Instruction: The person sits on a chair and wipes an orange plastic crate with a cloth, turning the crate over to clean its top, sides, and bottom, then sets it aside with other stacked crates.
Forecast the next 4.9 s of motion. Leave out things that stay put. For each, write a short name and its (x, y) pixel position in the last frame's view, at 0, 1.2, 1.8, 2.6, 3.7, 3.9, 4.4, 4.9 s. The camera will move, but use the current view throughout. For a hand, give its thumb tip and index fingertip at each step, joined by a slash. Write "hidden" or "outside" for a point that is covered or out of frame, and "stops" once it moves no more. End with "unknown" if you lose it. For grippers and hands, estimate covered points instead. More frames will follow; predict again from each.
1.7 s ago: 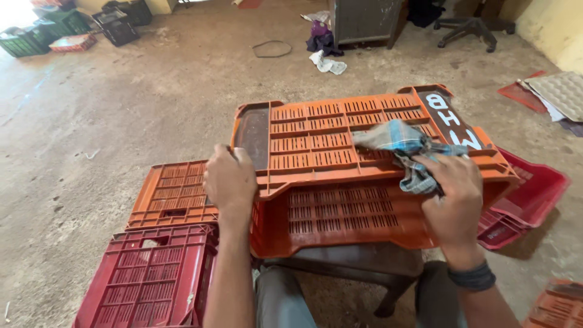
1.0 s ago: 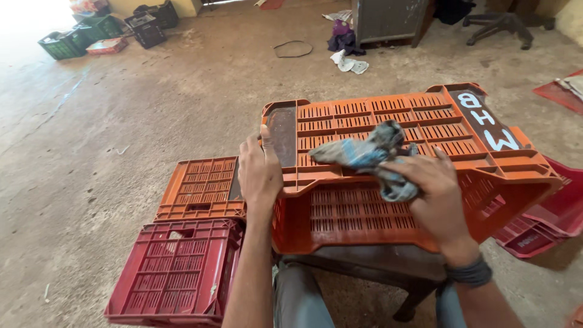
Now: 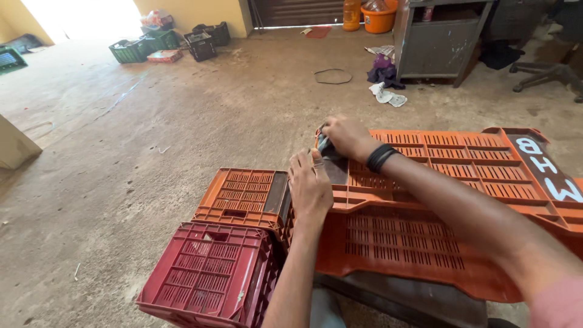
orange plastic crate marked MHB: (442, 200) (436, 201) (431, 199) (464, 199) (453, 201) stops
blue-grey checked cloth: (325, 146) (346, 172) (314, 144) (383, 188) (395, 177) (446, 187) (479, 171) (529, 174)
left hand: (314, 150)/(307, 151) (327, 153)/(315, 161) (321, 146)/(301, 152) (344, 163)/(321, 149) (334, 175)/(316, 161) (335, 175)/(318, 160) (343, 175)/(319, 166) (343, 175)/(320, 163)
right hand: (328, 138)/(325, 135) (354, 175)/(357, 172) (322, 145)/(319, 134) (383, 182)/(376, 167) (395, 191)/(385, 181) (455, 188)/(444, 174) (497, 155)/(486, 146) (551, 167)/(524, 158)

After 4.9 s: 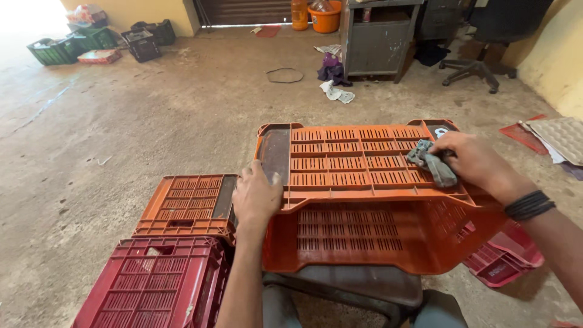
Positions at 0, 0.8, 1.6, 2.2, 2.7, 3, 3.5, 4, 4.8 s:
blue-grey checked cloth: (432, 162) (417, 153) (344, 159) (282, 160) (390, 154) (416, 152) (313, 153) (342, 153) (304, 135)
left hand: (277, 176)/(256, 166) (282, 175)/(257, 165) (280, 176)/(261, 168) (272, 166)/(260, 141) (266, 170)/(256, 151) (304, 146)/(296, 131) (294, 144)/(276, 126) (295, 149)/(282, 136) (283, 148)/(265, 144)
right hand: (446, 155)/(427, 149) (422, 163)/(416, 149) (354, 162)/(341, 155) (283, 166)/(271, 159) (403, 157)/(382, 149) (426, 149)/(412, 135) (290, 154)/(282, 137) (359, 166)/(341, 157) (270, 156)/(263, 144)

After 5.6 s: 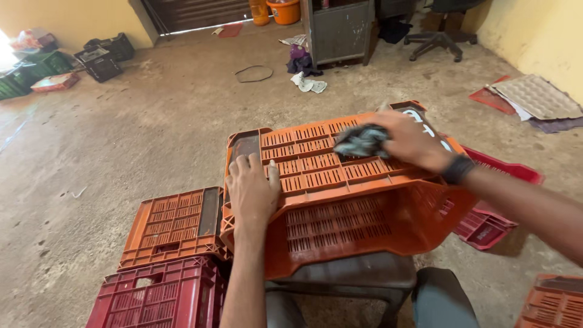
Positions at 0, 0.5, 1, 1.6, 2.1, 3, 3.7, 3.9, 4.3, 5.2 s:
orange plastic crate marked MHB: (344, 184) (356, 182) (349, 186) (348, 184) (341, 186) (334, 188) (339, 189) (339, 188) (334, 187) (341, 183)
blue-grey checked cloth: (363, 141) (265, 140) (386, 136) (366, 135) (305, 122) (369, 137) (387, 109) (409, 132) (363, 110) (280, 128)
right hand: (387, 139)/(363, 122) (268, 166)/(251, 144) (406, 125)/(389, 116) (390, 136)/(368, 125) (320, 127)/(305, 123) (408, 161)/(378, 154) (412, 127)/(398, 118) (437, 149)/(423, 140) (367, 117)/(366, 110) (310, 141)/(285, 134)

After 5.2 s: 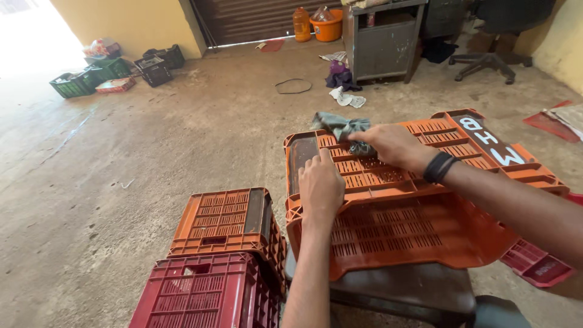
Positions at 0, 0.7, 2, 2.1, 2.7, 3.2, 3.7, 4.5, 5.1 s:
blue-grey checked cloth: (346, 130) (321, 140) (325, 130) (332, 135) (433, 132) (413, 124) (407, 146) (388, 188) (345, 185)
left hand: (328, 168)/(325, 159) (329, 163)/(323, 158) (326, 165)/(319, 158) (326, 167)/(321, 162) (326, 168)/(320, 166) (323, 170)/(319, 167) (323, 173)/(320, 168) (322, 178)/(318, 166) (294, 165)/(294, 173)
right hand: (377, 145)/(351, 137) (355, 145)/(344, 139) (317, 154)/(300, 146) (342, 144)/(319, 145) (475, 132)/(448, 130) (425, 105)/(407, 90) (428, 164)/(410, 156) (409, 214)/(381, 193) (354, 215)/(331, 196)

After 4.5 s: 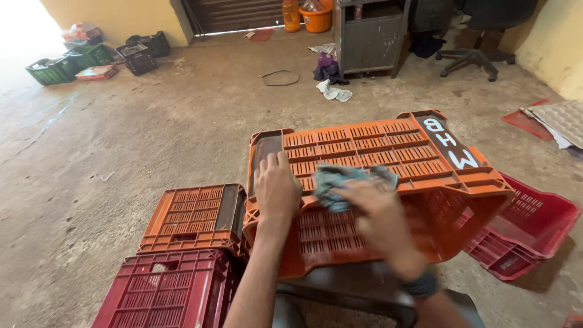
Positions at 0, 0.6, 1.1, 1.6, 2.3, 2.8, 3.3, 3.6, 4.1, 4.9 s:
orange plastic crate marked MHB: (373, 187) (374, 191) (377, 188) (377, 188) (376, 192) (359, 189) (354, 196) (366, 230) (355, 211) (369, 205)
blue-grey checked cloth: (346, 184) (304, 182) (263, 141) (313, 171) (308, 136) (532, 215) (480, 214) (527, 189) (512, 147) (465, 187)
left hand: (285, 174)/(282, 162) (255, 161)/(257, 169) (282, 168)/(257, 163) (273, 166)/(251, 166) (268, 164)/(249, 167) (255, 224)/(266, 215) (212, 205)/(232, 196) (218, 184)/(246, 188) (223, 155)/(233, 167) (326, 198)/(312, 182)
right hand: (366, 210)/(339, 190) (312, 211)/(289, 192) (276, 142)/(274, 144) (333, 190)/(323, 179) (307, 157)/(300, 160) (549, 195)/(539, 197) (495, 186)/(482, 179) (481, 170)/(472, 163) (525, 134)/(538, 118) (468, 202)/(457, 177)

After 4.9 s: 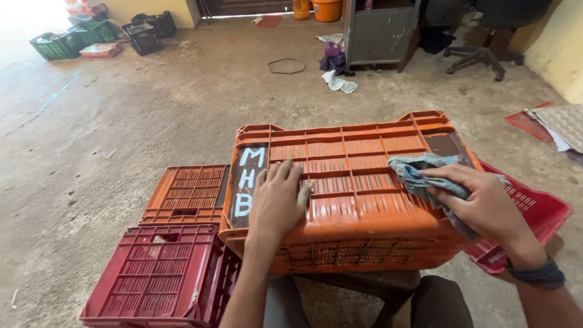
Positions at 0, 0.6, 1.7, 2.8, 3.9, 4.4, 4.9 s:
orange plastic crate marked MHB: (351, 193) (369, 199) (478, 173) (428, 134) (439, 145) (424, 142) (425, 131)
blue-grey checked cloth: (428, 180) (556, 130) outside (450, 121) (396, 164) (436, 94) (451, 165)
left hand: (309, 182)/(298, 168) (303, 212)/(298, 197) (325, 271)/(319, 277) (428, 210)/(419, 198) (398, 229)/(393, 218) (404, 210)/(393, 198) (408, 203)/(401, 194)
right hand: (429, 193)/(422, 171) (519, 169)/(525, 136) outside (470, 169)/(465, 150) (412, 174)/(405, 170) (482, 85)/(478, 76) (510, 175)/(499, 153)

